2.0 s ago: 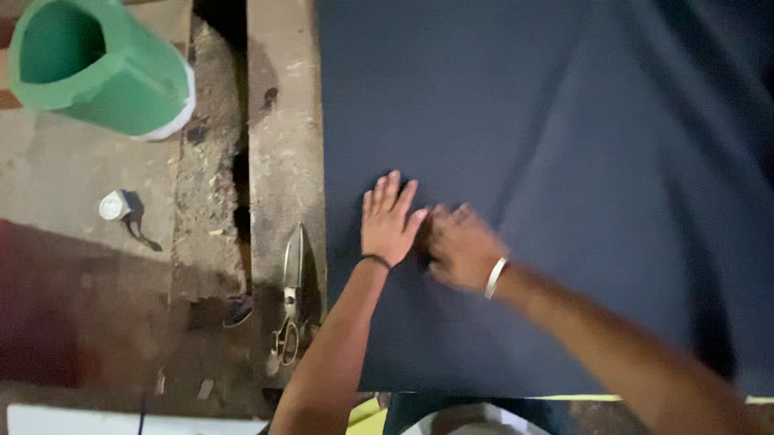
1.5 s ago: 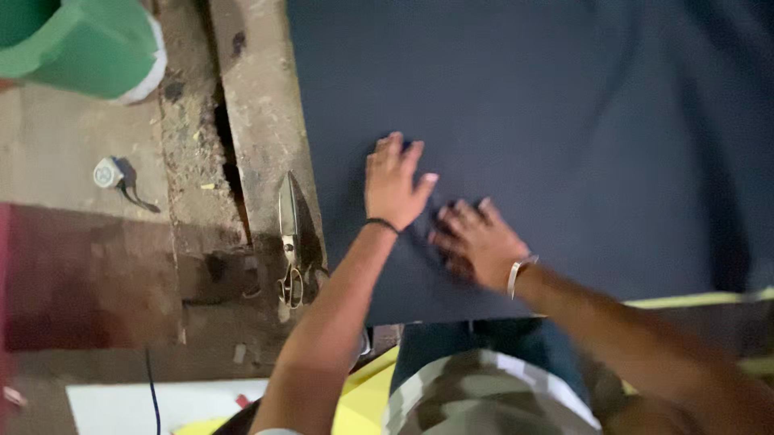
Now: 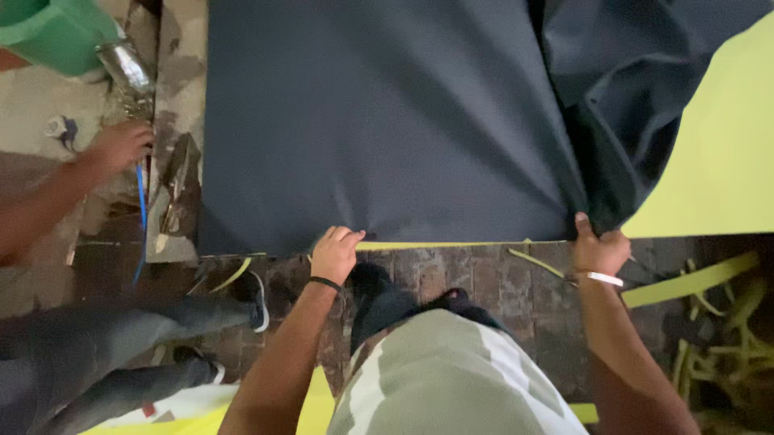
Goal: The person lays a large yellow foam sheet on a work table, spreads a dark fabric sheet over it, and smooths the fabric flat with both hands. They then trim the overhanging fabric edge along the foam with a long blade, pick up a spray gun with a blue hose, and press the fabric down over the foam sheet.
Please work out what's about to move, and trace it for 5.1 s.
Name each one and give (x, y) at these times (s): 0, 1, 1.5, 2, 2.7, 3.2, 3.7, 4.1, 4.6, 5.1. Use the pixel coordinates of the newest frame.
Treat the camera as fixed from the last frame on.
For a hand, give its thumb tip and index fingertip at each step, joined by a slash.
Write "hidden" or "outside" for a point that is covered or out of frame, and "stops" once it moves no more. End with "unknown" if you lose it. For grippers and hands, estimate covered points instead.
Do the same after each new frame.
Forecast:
dark fabric sheet: (447, 109) (422, 113) (361, 104) (353, 91) (376, 81) (421, 87) (428, 71) (430, 63) (424, 48) (418, 45)
left hand: (355, 241)/(363, 234) (374, 249)/(378, 246) (228, 229)/(205, 228) (216, 237)/(205, 243) (212, 246)/(201, 246) (333, 139)/(324, 106) (383, 40)/(371, 8) (383, 18)/outside (380, 17)/outside outside
right hand: (578, 215)/(591, 239) (514, 188)/(533, 165) (307, 195)/(300, 166) (306, 198)/(299, 170) (301, 203)/(292, 177) (343, 173)/(357, 141) (398, 61)/(410, 35) outside outside outside

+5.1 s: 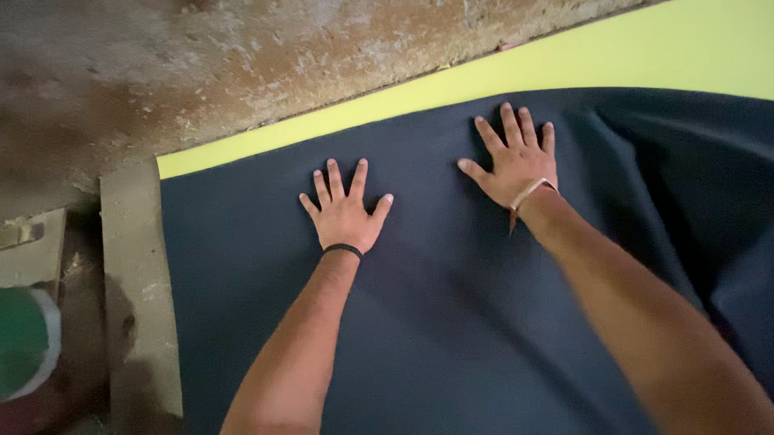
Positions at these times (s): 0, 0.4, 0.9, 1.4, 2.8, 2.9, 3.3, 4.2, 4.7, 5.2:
dark fabric sheet: (466, 278) (524, 286) (528, 346) (505, 385) (682, 360) (677, 373) (721, 409) (667, 365) (595, 347) (599, 359)
left hand: (388, 199)/(362, 162) (381, 206)/(353, 174) outside/(575, 414) outside outside outside outside outside (715, 386)/(658, 353) (749, 312)/(705, 265)
right hand: (461, 165)/(482, 119) (512, 336)/(511, 299) outside outside outside outside outside outside outside outside

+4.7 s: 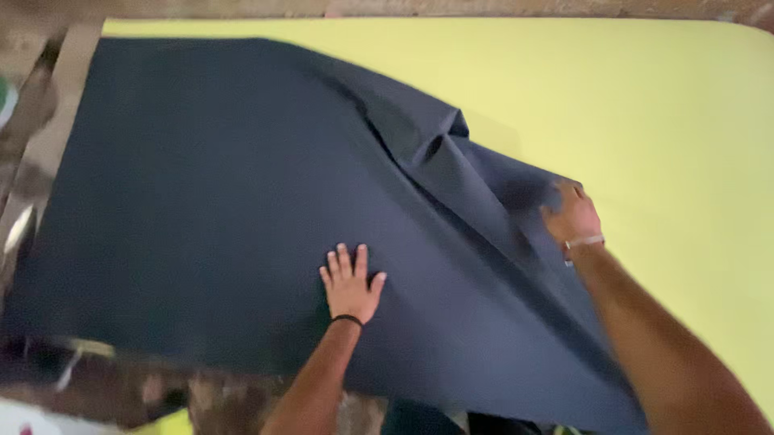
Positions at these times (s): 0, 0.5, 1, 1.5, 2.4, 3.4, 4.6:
dark fabric sheet: (308, 217) (300, 239) (273, 244) (292, 243) (387, 236) (438, 228) (388, 217)
left hand: (382, 274)/(360, 247) (413, 234)/(404, 201) (413, 243)/(404, 224) (426, 241)/(418, 221) (479, 127)/(469, 90) (466, 105)/(457, 70) (504, 344)/(518, 304)
right hand: (543, 209)/(557, 184) (459, 259)/(462, 243) (464, 237)/(478, 244) (523, 190)/(526, 181) (621, 70)/(646, 73) (455, 201)/(453, 179) (545, 384)/(597, 380)

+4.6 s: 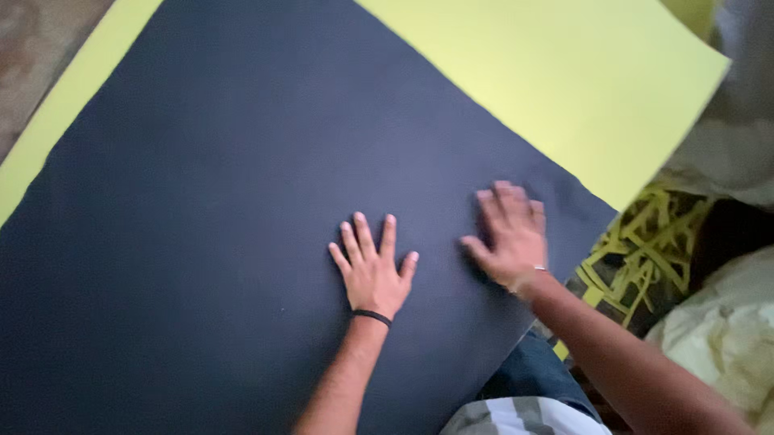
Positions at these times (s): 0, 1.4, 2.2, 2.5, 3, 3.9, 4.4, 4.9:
dark fabric sheet: (266, 242) (264, 243) (264, 243) (264, 243) (264, 243) (264, 243) (264, 243) outside
left hand: (413, 251)/(387, 214) (233, 378)/(190, 387) (22, 356)/outside (21, 357)/outside (15, 351)/outside outside outside outside
right hand: (465, 237)/(487, 191) (274, 315)/(252, 275) (8, 303)/outside (93, 217)/(90, 157) outside outside outside outside

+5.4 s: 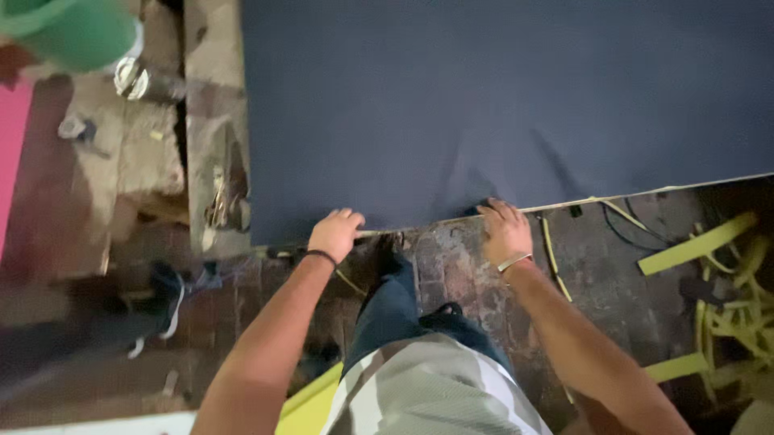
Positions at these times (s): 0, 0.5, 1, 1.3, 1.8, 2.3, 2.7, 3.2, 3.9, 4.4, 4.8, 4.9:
dark fabric sheet: (508, 97) (504, 102) (463, 106) (439, 94) (412, 95) (448, 83) (482, 89) (464, 94) (453, 84) stops
large yellow foam sheet: (580, 202) (445, 231) (432, 229) (396, 131) outside (254, 144) (339, 149) (264, 193) outside stops
long metal blade: hidden hidden hidden hidden hidden hidden (261, 176) (240, 170) (383, 64) outside outside outside
left hand: (356, 232)/(360, 222) (343, 245)/(353, 240) (346, 243)/(355, 235) (344, 245)/(350, 238) (263, 232)/(260, 223) (288, 182)/(273, 177) (315, 173)/(308, 159) (257, 211)/(251, 201) (379, 114)/(372, 87) (340, 18)/outside outside outside
right hand: (483, 232)/(480, 206) (506, 223)/(498, 217) (473, 159)/(483, 143) (349, 147)/(355, 113) (275, 243)/(251, 221) (334, 149)/(339, 154) (335, 136)/(351, 142) (281, 173)/(289, 171) (409, 131)/(407, 131) (435, 46)/(444, 45) outside outside

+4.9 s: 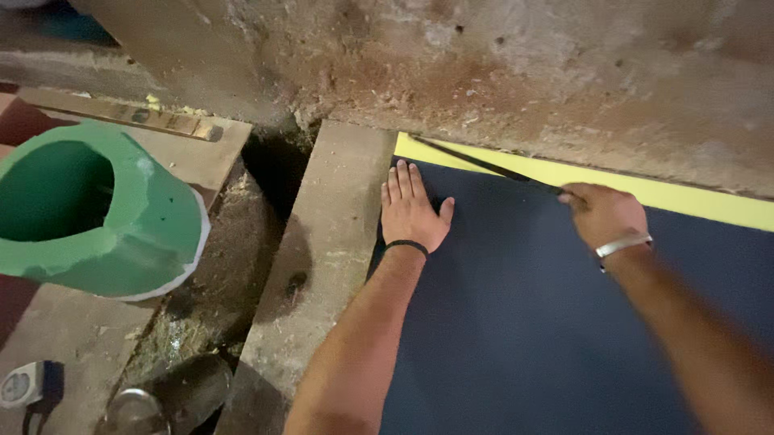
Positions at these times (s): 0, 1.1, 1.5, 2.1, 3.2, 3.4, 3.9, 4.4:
long metal blade: (496, 168) (577, 188) (629, 193) (667, 201) outside outside outside outside
left hand: (448, 201)/(407, 164) (433, 195)/(393, 160) (672, 306)/(624, 246) (675, 265)/(647, 218) outside outside outside outside
right hand: (562, 198)/(565, 189) (647, 211)/(642, 200) (694, 211)/(684, 196) (753, 221)/(740, 212) outside outside outside outside

